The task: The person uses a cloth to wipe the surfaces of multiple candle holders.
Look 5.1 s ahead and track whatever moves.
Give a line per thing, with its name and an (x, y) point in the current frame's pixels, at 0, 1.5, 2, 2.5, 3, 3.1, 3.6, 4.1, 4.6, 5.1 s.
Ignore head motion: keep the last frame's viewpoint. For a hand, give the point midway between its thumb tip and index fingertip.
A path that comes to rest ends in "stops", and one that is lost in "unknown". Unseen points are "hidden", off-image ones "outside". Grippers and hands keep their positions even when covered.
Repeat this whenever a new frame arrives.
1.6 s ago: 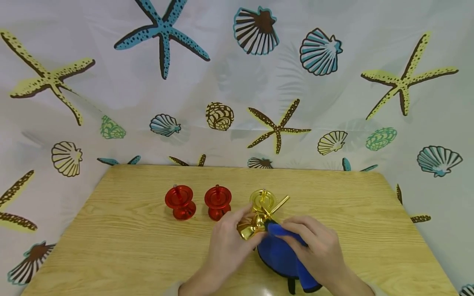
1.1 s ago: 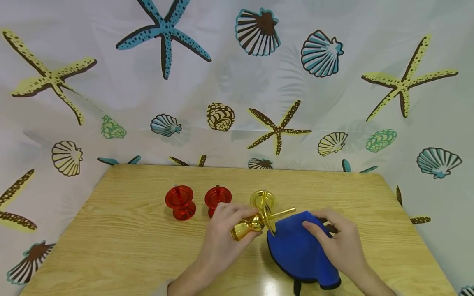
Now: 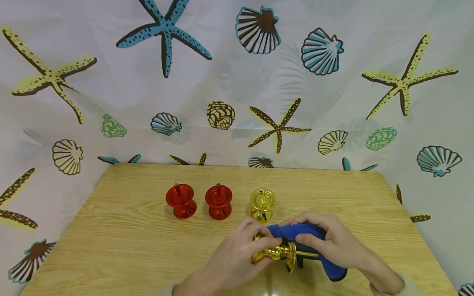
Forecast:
gold candle holder: (282, 252) (280, 249) (277, 249) (264, 239) (265, 241) (267, 244) (264, 237) (255, 214) (261, 210) (262, 216)
blue cloth with black trim: (308, 244) (310, 255) (305, 246) (290, 227) (287, 233) (294, 243) (301, 244) (294, 240) (283, 239) (288, 243)
left hand: (262, 241) (259, 238) (257, 238) (253, 231) (254, 233) (254, 235) (247, 230) (243, 211) (249, 206) (250, 202)
right hand: (274, 222) (264, 223) (267, 228) (260, 253) (260, 239) (262, 234) (282, 208) (284, 202) (277, 200) (269, 206)

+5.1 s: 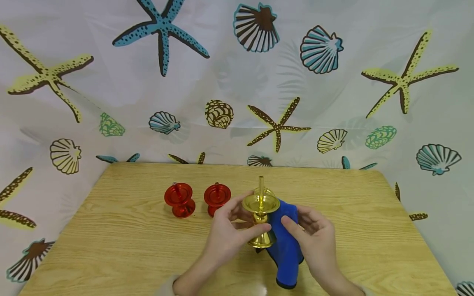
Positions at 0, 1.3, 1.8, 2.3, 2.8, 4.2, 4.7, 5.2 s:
gold candle holder: (261, 215) (261, 217) (262, 218) (263, 220) (263, 224) (266, 223) (263, 221) (265, 224)
right hand: (268, 205) (271, 222) (268, 214) (270, 211) (271, 214) (275, 215) (274, 224) (271, 225)

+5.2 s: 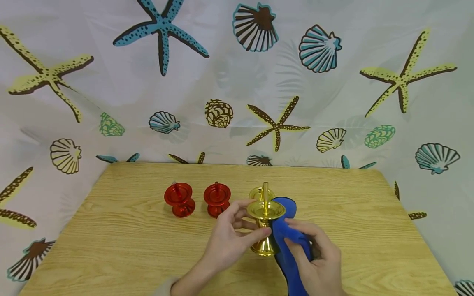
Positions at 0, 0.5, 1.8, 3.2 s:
gold candle holder: (265, 223) (265, 224) (223, 215) (135, 200)
blue cloth with black trim: (289, 247) (287, 250) (301, 241) (321, 228)
left hand: (250, 209) (249, 210) (211, 203) (130, 193)
right hand: (271, 223) (266, 213) (293, 204) (314, 196)

